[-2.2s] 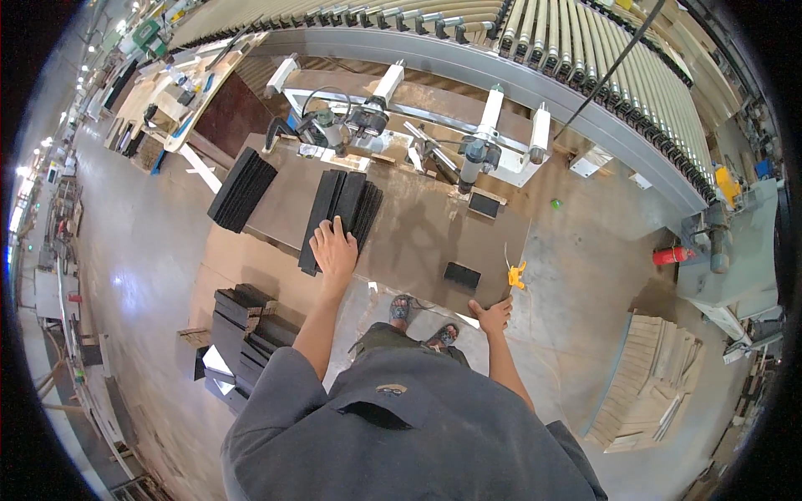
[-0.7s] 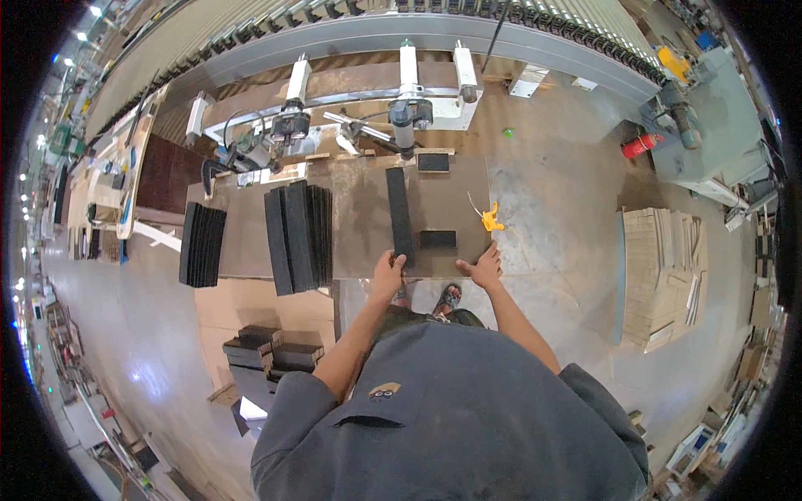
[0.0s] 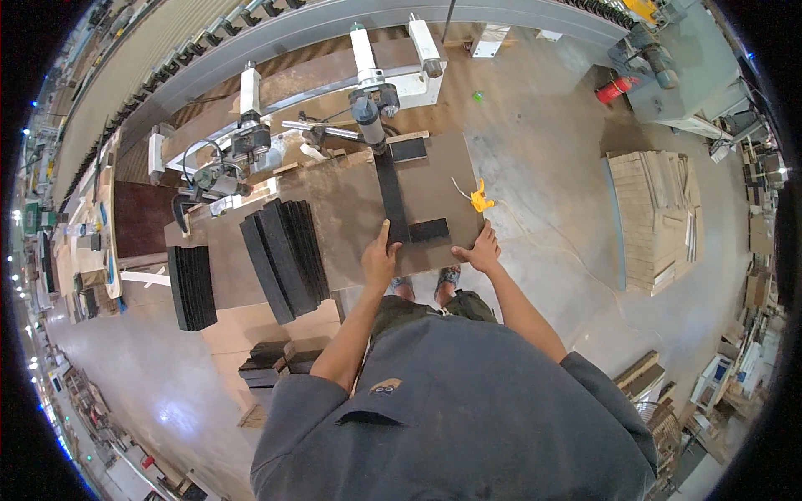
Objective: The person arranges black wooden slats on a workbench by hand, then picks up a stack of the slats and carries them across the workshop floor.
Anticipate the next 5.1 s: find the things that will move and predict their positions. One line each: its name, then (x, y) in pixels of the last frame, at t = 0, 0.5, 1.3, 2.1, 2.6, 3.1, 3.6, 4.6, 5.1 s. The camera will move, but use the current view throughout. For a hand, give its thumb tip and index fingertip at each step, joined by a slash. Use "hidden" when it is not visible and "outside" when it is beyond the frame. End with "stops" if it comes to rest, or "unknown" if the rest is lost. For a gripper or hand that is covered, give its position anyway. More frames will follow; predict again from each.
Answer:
black wooden slat: (391, 198) (399, 200) (395, 194) (394, 195) (391, 200) (369, 213) (367, 206) (395, 200) (397, 197)
left hand: (399, 243)/(386, 220) (405, 245)/(391, 225) (403, 237)/(389, 217) (401, 241)/(390, 225) (382, 203)/(403, 189) (361, 217)/(376, 207) (376, 218)/(356, 212) (405, 244)/(388, 218) (409, 242)/(394, 218)
right hand: (451, 250)/(489, 220) (460, 250)/(485, 216) (459, 243)/(495, 214) (455, 245)/(468, 220) (448, 249)/(485, 218) (440, 247)/(477, 215) (449, 249)/(485, 219) (469, 248)/(492, 215) (471, 242)/(497, 210)

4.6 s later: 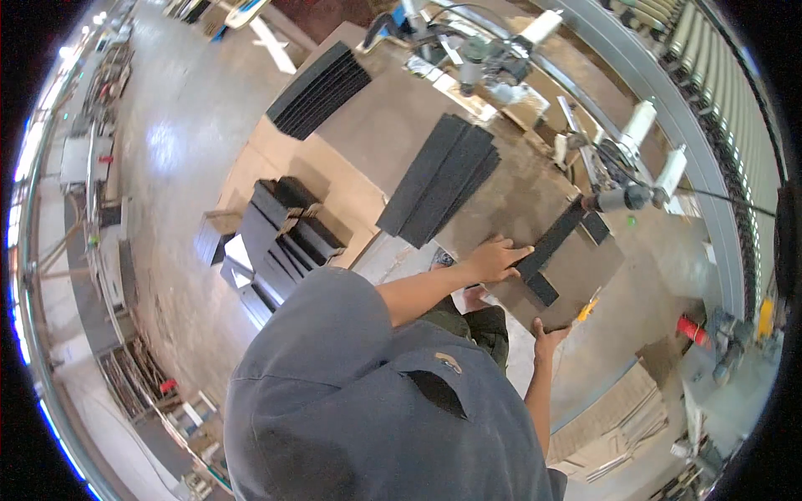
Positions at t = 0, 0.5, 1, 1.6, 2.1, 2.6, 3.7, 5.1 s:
black wooden slat: (550, 242) (551, 240) (551, 239) (549, 239) (549, 238) (539, 225) (443, 174) hidden
left hand: (517, 274)/(531, 245) (519, 274)/(531, 248) (519, 271)/(533, 247) (516, 271)/(530, 245) (533, 237)/(553, 235) (534, 224)/(548, 237) (431, 169)/(459, 173) (410, 159)/(430, 162)
right hand: (533, 318)/(568, 316) (540, 317)/(574, 317) (538, 314)/(572, 315) (533, 311)/(570, 316) (528, 310)/(569, 318) (524, 302)/(565, 309) (528, 305)/(566, 314) (493, 209)/(478, 202)

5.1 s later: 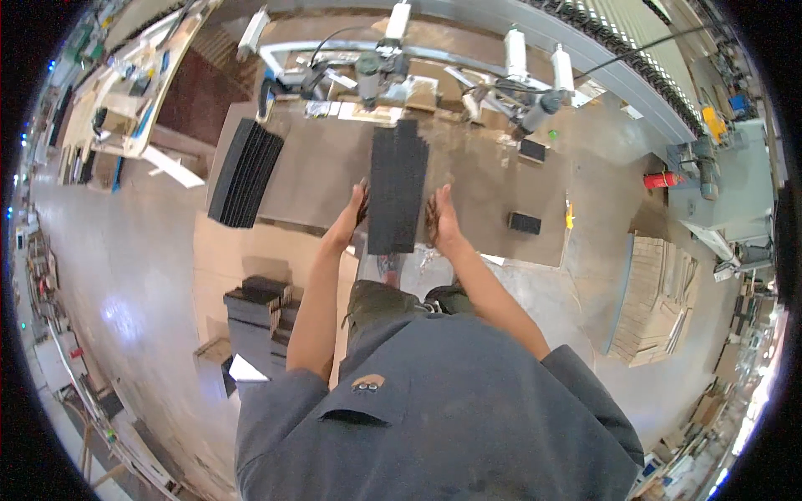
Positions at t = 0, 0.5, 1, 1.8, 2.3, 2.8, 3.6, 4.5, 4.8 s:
wide stack of black slats: (396, 188) (399, 186) (397, 218) (388, 250) (374, 160) (387, 172) (392, 199) (444, 190) (447, 196)
left hand: (357, 185)/(372, 181) (370, 165)/(406, 174) (380, 221)/(392, 213) (374, 271)/(379, 248) (357, 231)/(363, 207) (353, 223)/(353, 203) (366, 246)/(355, 222) (468, 172)/(425, 179) (470, 180)/(429, 189)
right hand: (448, 183)/(430, 190) (426, 167)/(393, 176) (409, 215)/(399, 205) (397, 265)/(412, 243) (439, 230)/(478, 149) (437, 226)/(483, 165) (415, 260)/(434, 201) (472, 205)/(408, 193) (473, 211)/(416, 199)

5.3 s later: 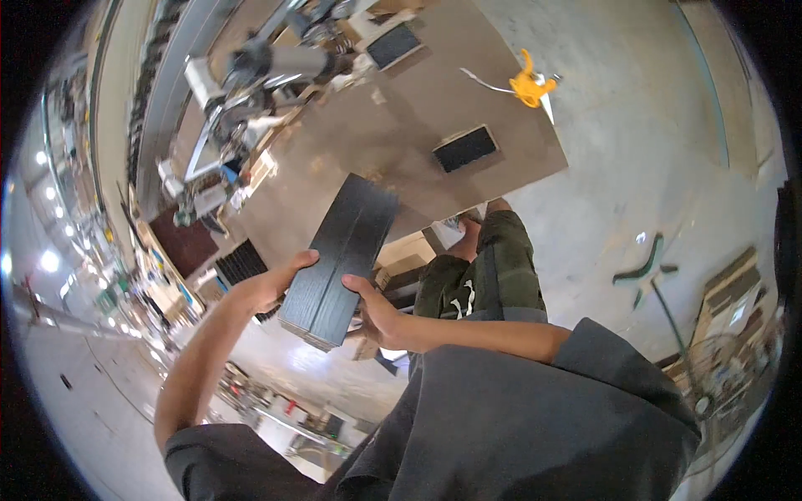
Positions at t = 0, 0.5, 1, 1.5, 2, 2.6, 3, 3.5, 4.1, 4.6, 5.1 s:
wide stack of black slats: (340, 261) (354, 310) (383, 344) (401, 315) (402, 272) (400, 265) (402, 267) stops
left hand: (316, 252)/(330, 274) (344, 344)/(356, 313) (391, 358)/(395, 338) (417, 320)/(419, 307) (414, 274)/(418, 263) (415, 267)/(428, 260) (415, 268)/(419, 255) (424, 277)/(423, 258) (411, 270)/(416, 256) (435, 253)/(442, 249) (420, 318)/(428, 310)
right hand: (344, 277)/(337, 285) (364, 340)/(366, 298) (391, 349)/(397, 324) (400, 324)/(401, 301) (399, 276)/(402, 260) (403, 266)/(406, 254) unknown

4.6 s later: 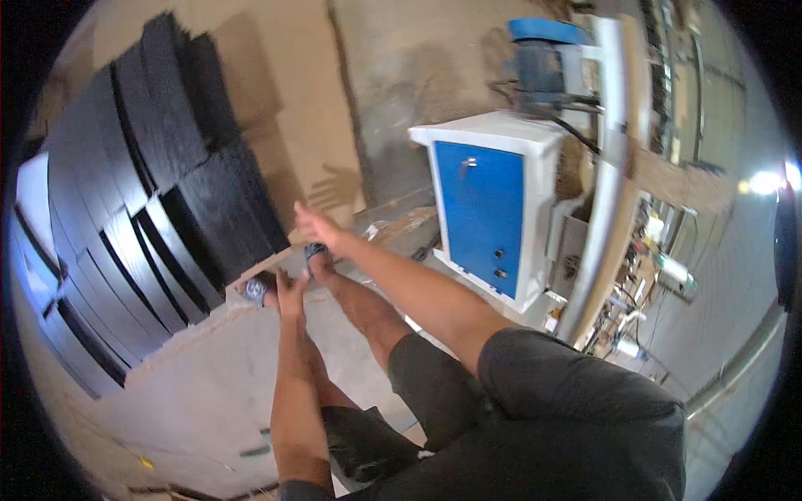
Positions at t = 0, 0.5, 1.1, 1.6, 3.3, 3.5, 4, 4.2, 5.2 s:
narrow stack of black slats: (683, 184) (683, 184) (683, 184) (674, 183) (634, 314) stops
yellow air blow gun: hidden hidden (572, 389) (572, 389) (557, 387) (572, 405) (537, 383) (539, 386) (533, 347)
left hand: (303, 272)/(288, 266) (251, 350)/(244, 336) (711, 107)/(663, 91) (681, 145)/(643, 136) (638, 373)/(646, 359) (564, 403)/(580, 382) (522, 394)/(513, 378) (520, 399)/(516, 385) (517, 364)/(511, 354)
right hand: (297, 200)/(295, 213) (361, 305)/(355, 308) (683, 211)/(612, 185) (697, 184)/(624, 165) (556, 379)/(556, 379) (571, 400)/(562, 398) (549, 377)/(534, 374) (548, 388)/(534, 379) (537, 402)/(524, 392)

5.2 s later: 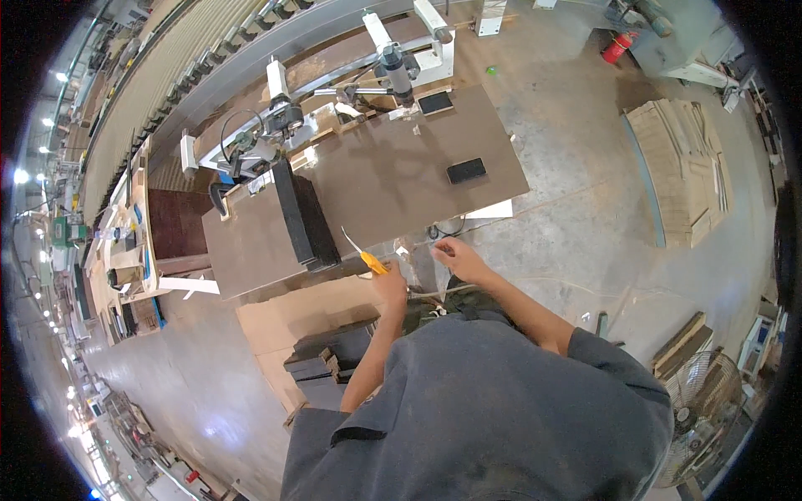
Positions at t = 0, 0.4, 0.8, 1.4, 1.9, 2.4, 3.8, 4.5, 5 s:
yellow air blow gun: (373, 263) (430, 224) (455, 217) (505, 122) (503, 132) (508, 136) stops
black wooden slat: hidden hidden hidden hidden (287, 203) (373, 175) (426, 147) stops
left hand: (398, 263)/(392, 265) (439, 240)/(427, 235) (464, 237)/(450, 211) (383, 233)/(369, 223) (307, 218)/(275, 219) (390, 200)/(362, 190) (437, 159)/(410, 140) (446, 190)/(431, 164) (446, 189)/(431, 164)
right hand: (432, 254)/(437, 248) (436, 234)/(449, 217) (449, 225)/(455, 213) (499, 125)/(500, 113) (498, 144)/(506, 120) (475, 202)/(496, 158) unknown

